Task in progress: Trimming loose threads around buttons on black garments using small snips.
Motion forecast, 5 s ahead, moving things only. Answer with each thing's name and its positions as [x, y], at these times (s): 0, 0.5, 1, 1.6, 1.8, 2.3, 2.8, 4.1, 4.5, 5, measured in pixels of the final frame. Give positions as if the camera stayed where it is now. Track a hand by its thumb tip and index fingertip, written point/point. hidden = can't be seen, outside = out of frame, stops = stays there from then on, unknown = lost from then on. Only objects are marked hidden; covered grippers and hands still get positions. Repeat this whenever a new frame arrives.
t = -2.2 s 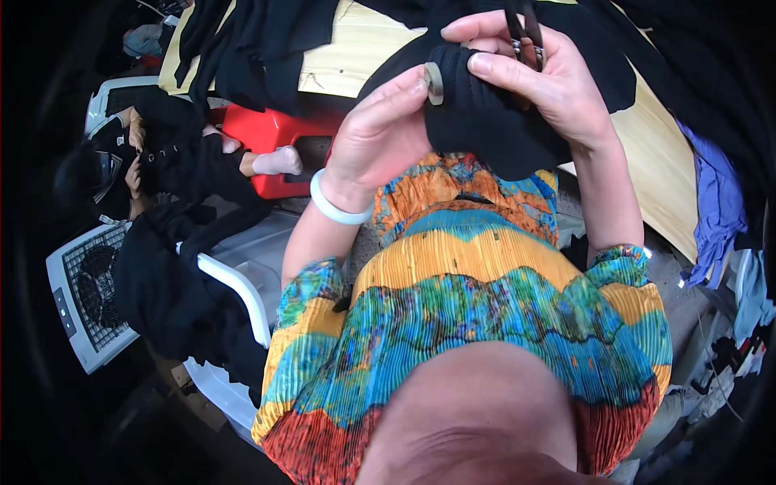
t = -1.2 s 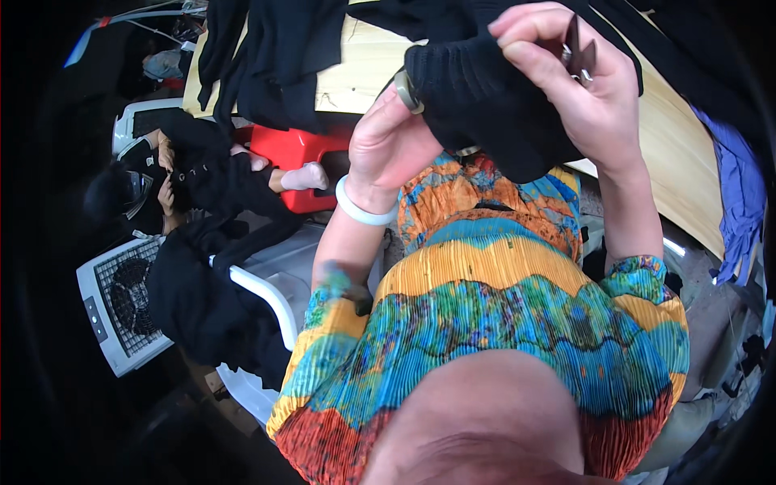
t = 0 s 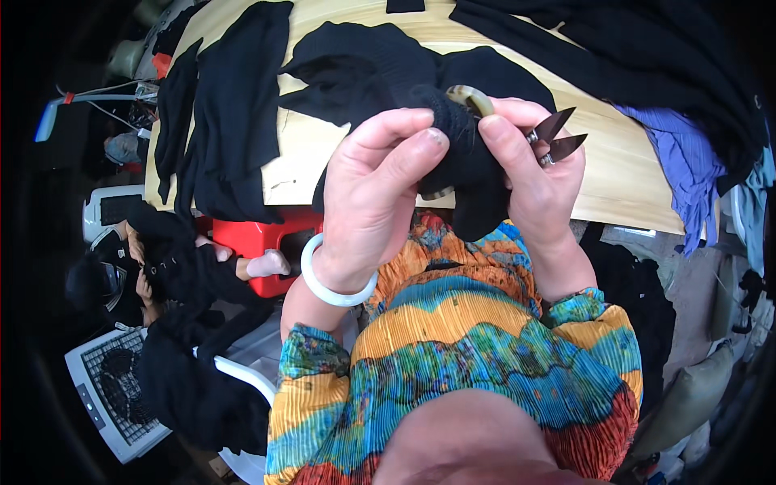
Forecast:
black knit cardigan with buttons: [449, 91] [450, 89] [435, 81] [423, 99] [416, 116] [407, 122] [427, 137] [425, 136] [421, 134] [427, 146]
small metal thread snips: [548, 143] [541, 129] [499, 142] [467, 165] [468, 184] [466, 181] [506, 179] [455, 197] [449, 186] [488, 140]
left hand: [427, 141]/[432, 108] [434, 125]/[429, 95] [404, 109]/[407, 94] [402, 149]/[422, 146] [400, 157]/[423, 153] [395, 166]/[425, 149] [370, 180]/[392, 144] [388, 196]/[393, 158] [375, 185]/[382, 150] [378, 181]/[386, 152]
right hand: [488, 124]/[479, 104] [467, 116]/[473, 100] [444, 133]/[461, 103] [436, 167]/[437, 141] [453, 169]/[439, 152] [462, 157]/[446, 149] [473, 188]/[491, 130] [434, 204]/[440, 185] [429, 193]/[432, 169] [477, 131]/[473, 110]

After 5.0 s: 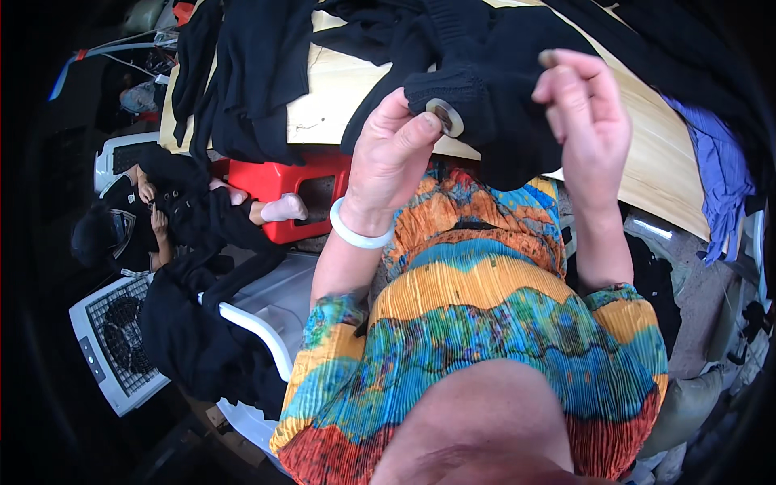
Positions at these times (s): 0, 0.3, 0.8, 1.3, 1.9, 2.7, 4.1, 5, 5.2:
black knit cardigan with buttons: [491, 85] [469, 60] [482, 55] [503, 58] [496, 79] [482, 82] [485, 73] stops
small metal thread snips: [558, 91] [513, 97] [542, 55] [602, 29] [555, 23] [617, 34] [534, 126] [514, 126] [513, 125]
left hand: [431, 114]/[442, 85] [420, 84]/[440, 79] [391, 7]/[444, 9] [446, 77]/[487, 58] [437, 67]/[465, 61] [387, 99]/[430, 55] [425, 91]/[448, 52] [432, 105]/[445, 58] [434, 103]/[450, 58]
right hand: [548, 78]/[544, 57] [480, 87]/[477, 57] [501, 70]/[506, 40] [554, 55]/[531, 16] [518, 38]/[502, 17] [566, 56]/outside [512, 140]/[528, 94] [501, 135]/[503, 105] [489, 133]/[504, 104]

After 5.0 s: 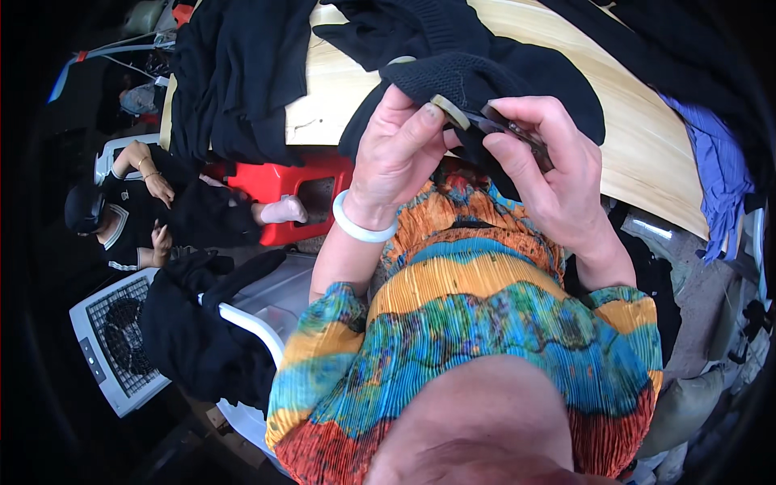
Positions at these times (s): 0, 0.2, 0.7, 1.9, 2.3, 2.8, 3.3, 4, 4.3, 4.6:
black knit cardigan with buttons: [479, 70] [477, 71] [477, 70] [517, 75] [595, 54] [571, 82] [529, 93] [493, 81] [495, 91] [497, 95]
small metal thread snips: [509, 127] [507, 127] [499, 119] [634, 30] hidden hidden [590, 23] [535, 115] [565, 110] [571, 105]
left hand: [427, 107]/[440, 60] [429, 105]/[445, 60] [429, 101]/[445, 63] [452, 93]/[457, 96] [521, 88]/[534, 41] [503, 92]/[533, 82] [496, 103]/[507, 96] [473, 104]/[488, 101] [470, 108]/[486, 101] [476, 111]/[482, 101]
right hand: [496, 136]/[497, 106] [484, 134]/[498, 106] [479, 123]/[490, 101] [598, 31]/[600, 4] unknown

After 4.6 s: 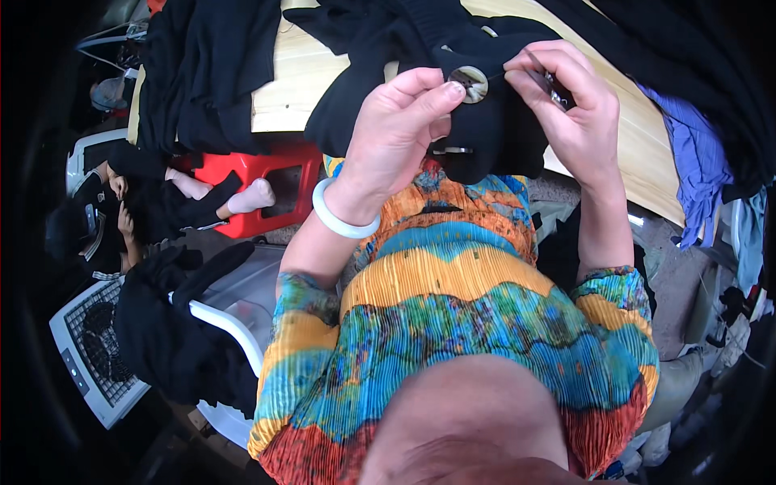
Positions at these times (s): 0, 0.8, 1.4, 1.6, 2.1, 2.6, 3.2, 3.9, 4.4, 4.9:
black knit cardigan with buttons: [473, 73] [485, 75] [482, 71] [479, 71] [477, 83] [491, 74] [517, 52] [486, 73] [479, 68] [472, 70]
small metal thread snips: [549, 85] [532, 136] [507, 129] [505, 126] [547, 72] [558, 121] [603, 23] [541, 104] [519, 87] [512, 89]
left hand: [450, 89]/[457, 79] [430, 99]/[447, 77] [432, 111]/[448, 78] [433, 113]/[449, 80] [424, 100]/[442, 78] [443, 28]/[464, 36] [440, 7]/[494, 20] [455, 47]/[462, 50] [456, 50]/[452, 55] [455, 58]/[449, 60]
right hand: [515, 82]/[522, 63] [515, 148]/[525, 112] [492, 139]/[501, 116] [488, 137]/[498, 113] [521, 92]/[537, 61] [507, 116]/[534, 62] [561, 30]/[552, 13] [516, 103]/[532, 76] [504, 94]/[521, 73] [497, 97]/[513, 78]

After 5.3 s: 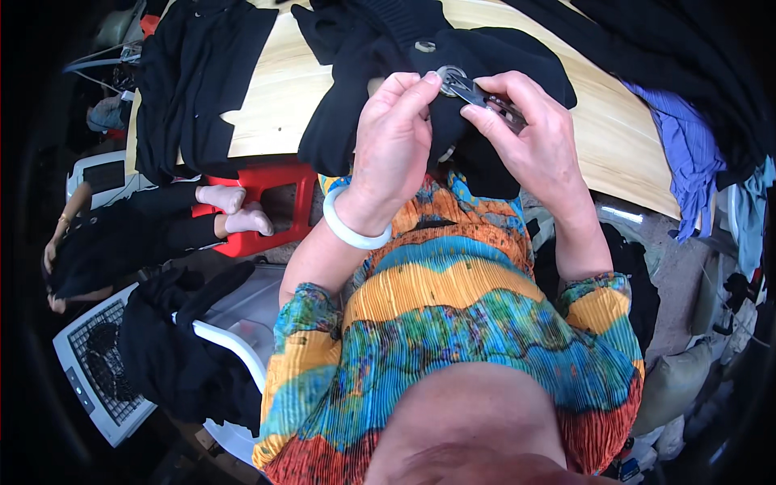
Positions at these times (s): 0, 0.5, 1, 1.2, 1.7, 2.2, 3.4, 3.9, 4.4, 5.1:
black knit cardigan with buttons: [451, 85] [450, 83] [450, 71] [452, 70] [450, 70] [451, 87] [515, 63] [465, 70] [450, 97] [432, 72]
small metal thread snips: [487, 101] [503, 99] [489, 92] [509, 83] [486, 95] [549, 88] [609, 9] [508, 11] [532, 40] [467, 124]
left hand: [430, 76]/[430, 77] [423, 71]/[423, 72] [439, 82]/[444, 81] [434, 80]/[447, 75] [425, 86]/[443, 77] [386, 106]/[433, 73] [493, 127]/[498, 78] [452, 106]/[471, 92] [364, 107]/[414, 69] [405, 96]/[423, 90]
right hand: [472, 110]/[486, 87] [483, 102]/[495, 86] [466, 98]/[480, 68] [467, 101]/[480, 53] [462, 100]/[468, 76] [503, 83]/[511, 71] [534, 8]/[536, 1] [463, 19]/outside [496, 42]/[492, 20] [458, 111]/[447, 89]

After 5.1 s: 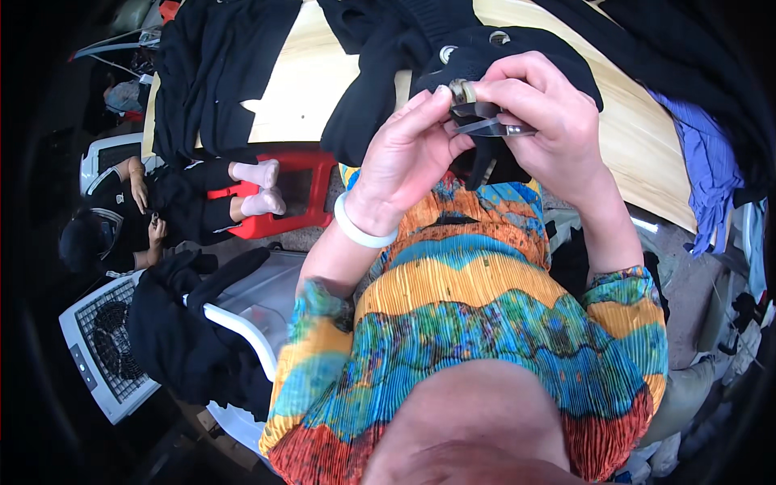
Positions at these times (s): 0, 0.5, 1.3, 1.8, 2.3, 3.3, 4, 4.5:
black knit cardigan with buttons: [467, 67] [468, 95] [482, 88] [475, 84] [471, 87] [472, 85] [475, 98] [486, 100]
small metal thread snips: [500, 122] [552, 115] [543, 105] [518, 153] [503, 150] [539, 126] [521, 111] [556, 78]
left hand: [437, 89]/[456, 85] [406, 100]/[447, 71] [439, 112]/[461, 100] [423, 124]/[447, 80] [425, 133]/[446, 80] [446, 111]/[453, 86] [394, 73]/[432, 57] [442, 113]/[466, 103]
right hand: [491, 108]/[482, 85] [520, 106]/[517, 82] [526, 95]/[529, 75] [492, 174]/[508, 131] [480, 164]/[494, 132] [501, 134]/[519, 88] [497, 123]/[498, 87] [508, 92]/[517, 63]

